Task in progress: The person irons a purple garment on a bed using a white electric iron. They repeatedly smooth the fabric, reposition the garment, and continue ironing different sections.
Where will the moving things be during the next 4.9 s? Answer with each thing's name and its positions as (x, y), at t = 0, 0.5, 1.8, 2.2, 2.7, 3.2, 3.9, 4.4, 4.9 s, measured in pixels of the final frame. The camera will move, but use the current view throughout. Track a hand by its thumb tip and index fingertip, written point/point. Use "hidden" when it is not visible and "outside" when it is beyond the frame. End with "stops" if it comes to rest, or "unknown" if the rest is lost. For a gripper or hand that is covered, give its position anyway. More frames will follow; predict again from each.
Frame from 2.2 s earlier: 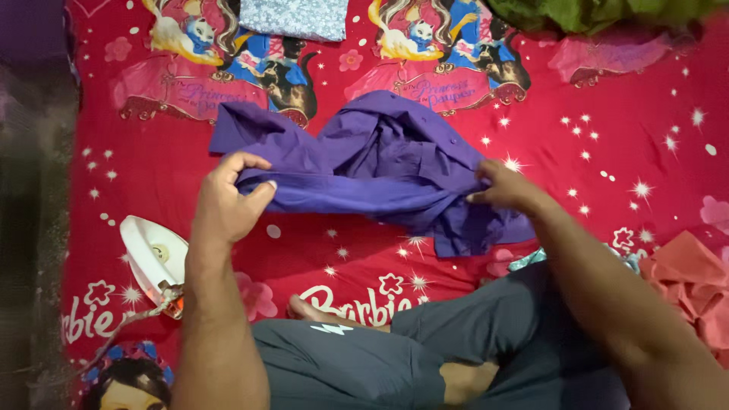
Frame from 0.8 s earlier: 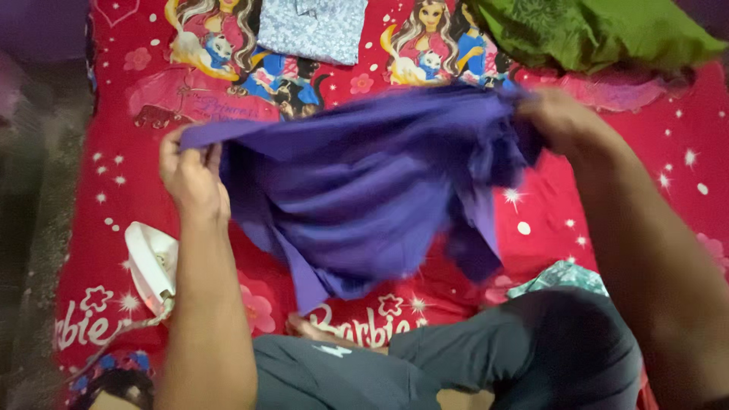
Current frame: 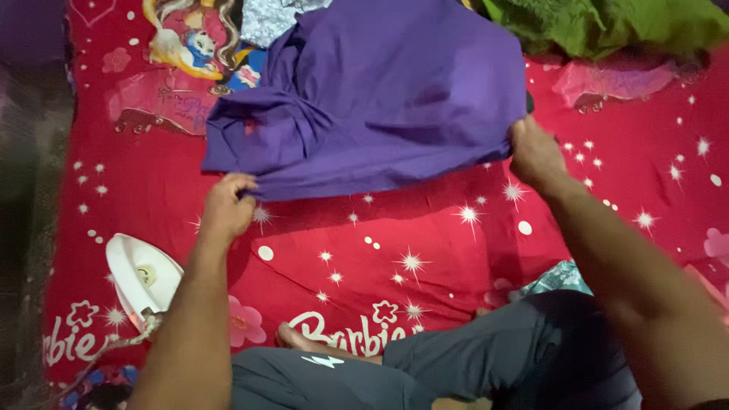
purple shirt: (382, 102) (378, 137) (377, 154) (372, 159) (375, 160) (377, 160) (364, 162) (365, 168) (367, 168)
left hand: (248, 196)/(256, 187) (253, 240)/(257, 228) (258, 198)/(239, 203) (262, 192)/(267, 182) (262, 206)/(247, 210) (244, 224)/(229, 215) (323, 208)/(310, 183) (334, 203)/(307, 169) (337, 200)/(308, 165)
right hand: (519, 148)/(514, 132) (513, 195)/(518, 194) (363, 200)/(364, 195) (297, 217)/(302, 193) (273, 221)/(272, 194) (255, 212)/(258, 178) (485, 160)/(510, 154) (496, 143)/(504, 147) (491, 136)/(504, 130)

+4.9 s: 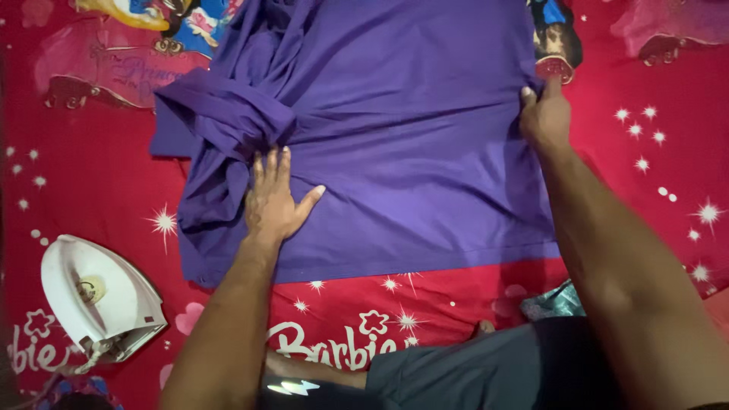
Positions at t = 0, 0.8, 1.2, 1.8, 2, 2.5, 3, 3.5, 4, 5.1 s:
purple shirt: (364, 137) (363, 132) (367, 130) (365, 125) (373, 132) (359, 143) (362, 143) (353, 149) (351, 151) (357, 142)
left hand: (320, 190)/(282, 147) (326, 220)/(276, 169) (282, 292)/(275, 249) (258, 276)/(259, 274) (257, 287)/(256, 278) (218, 204)/(158, 185) (203, 200)/(192, 193) (205, 218)/(180, 203) (185, 241)/(189, 224) (290, 197)/(258, 166)
right hand: (526, 88)/(545, 79) (529, 132)/(547, 135) (546, 221)/(555, 204) (568, 210)/(577, 214) (572, 211)/(582, 203) (377, 203)/(376, 190) (241, 208)/(240, 190) (220, 217)/(225, 196) (214, 232)/(213, 186) (303, 173)/(316, 131)

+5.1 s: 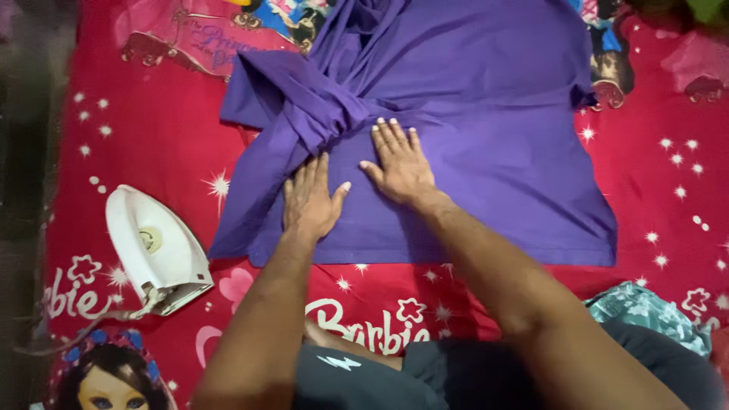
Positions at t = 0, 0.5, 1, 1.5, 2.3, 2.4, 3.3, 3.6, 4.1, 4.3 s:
left hand: (347, 185)/(319, 152) (349, 170)/(305, 154) (335, 183)/(291, 175) (399, 250)/(361, 193) (421, 276)/(373, 211) (431, 266)/(385, 208) (436, 256)/(398, 198) (430, 230)/(389, 186) (380, 175)/(331, 147) (376, 177)/(326, 150)
right hand: (362, 164)/(377, 126) (508, 146)/(546, 123) (534, 143)/(571, 123) (442, 220)/(475, 179) (586, 186)/(614, 179) (588, 162)/(608, 155) (585, 106)/(604, 102) (481, 180)/(496, 151) (543, 171)/(586, 144) (556, 165)/(599, 143)

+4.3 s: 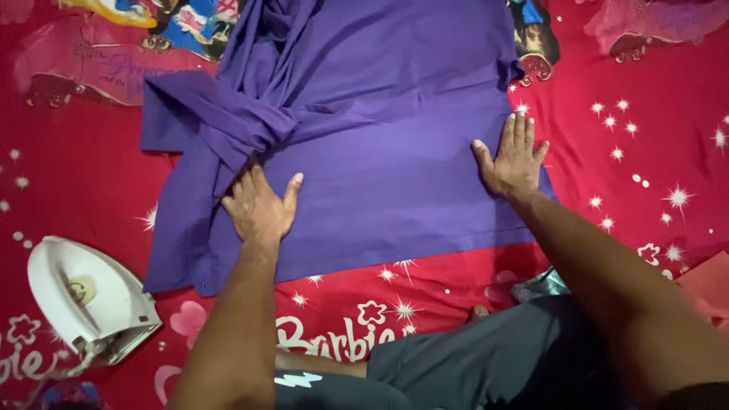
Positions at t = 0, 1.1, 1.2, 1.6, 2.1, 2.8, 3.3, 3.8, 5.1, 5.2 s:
purple shirt: (344, 137) (344, 137) (344, 137) (344, 137) (344, 137) (344, 137) (344, 137) (339, 132) (322, 148) (322, 146)
white electric iron: (90, 297) (90, 297) (90, 297) (87, 295) (166, 264) (318, 217) (295, 200) (265, 193) (234, 237) (229, 236)
left hand: (301, 176)/(248, 155) (150, 217)/(162, 212) (105, 208)/(123, 216) (9, 197)/(50, 208) outside (189, 185)/(166, 177) (220, 191)/(142, 156) (188, 172)/(158, 170) (166, 247)/(151, 237) (163, 248)/(152, 234)
right hand: (475, 143)/(514, 116) (279, 243)/(284, 229) (187, 276)/(193, 261) (61, 321)/(94, 284) (120, 252)/(144, 234) (295, 202)/(314, 179) (270, 187)/(289, 165) (242, 179)/(254, 161) (198, 219)/(225, 199) (192, 219)/(220, 201)

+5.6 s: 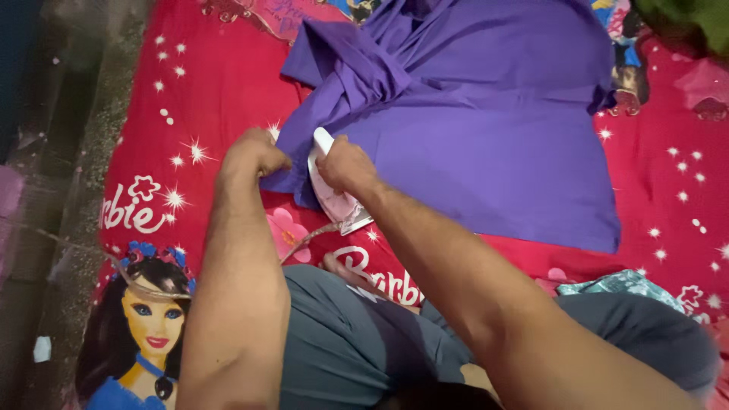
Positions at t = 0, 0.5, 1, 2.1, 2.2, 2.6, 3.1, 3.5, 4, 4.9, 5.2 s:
purple shirt: (453, 123) (458, 121) (467, 121) stops
white electric iron: (338, 183) (402, 177) (405, 165) (382, 157) (387, 167) (405, 197) (440, 193) (433, 167) (416, 144) (407, 150) (412, 158)
left hand: (287, 167)/(275, 156) (330, 147)/(283, 102) (331, 132)/(305, 102) (313, 166)/(285, 134) (306, 168)/(289, 144) (329, 138)/(308, 107) (397, 169)/(373, 135) (390, 164)/(368, 132) (384, 162)/(364, 130) (366, 151)/(349, 122) (367, 148)/(349, 121)
right hand: (322, 158)/(340, 153) (390, 158)/(409, 146) (398, 147)/(409, 134) (368, 141)/(379, 139) (370, 150)/(382, 149) (394, 179)/(410, 169) (437, 174)/(457, 169) (425, 147)/(443, 140) (406, 123)/(421, 114) (393, 134)/(408, 126) (399, 139)/(413, 131)

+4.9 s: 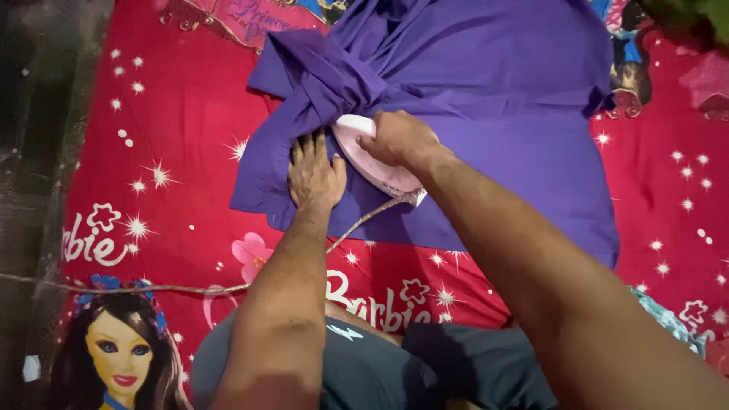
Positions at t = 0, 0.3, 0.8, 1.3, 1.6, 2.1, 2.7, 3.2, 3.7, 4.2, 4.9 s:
white electric iron: (377, 158) (383, 167) (412, 216) (427, 210) (464, 210) (450, 182) (427, 173) (402, 180) (394, 179) (465, 195) (479, 180)
left hand: (337, 158)/(315, 127) (336, 155)/(316, 126) (352, 166)/(321, 140) (368, 170)/(314, 138) (369, 170)/(317, 138) (369, 172)/(317, 139) (352, 173)/(317, 142) (340, 173)/(316, 143) (341, 170)/(316, 141) (384, 168)/(352, 132) (399, 185)/(374, 140)
right hand: (360, 142)/(378, 130) (367, 147)/(383, 136) (394, 191)/(416, 186) (422, 188)/(445, 186) (460, 185)/(486, 187) (443, 152)/(461, 156) (409, 145)/(423, 157) (384, 153)/(403, 151) (379, 155)/(398, 151) (458, 168)/(482, 163) (470, 152)/(493, 150)

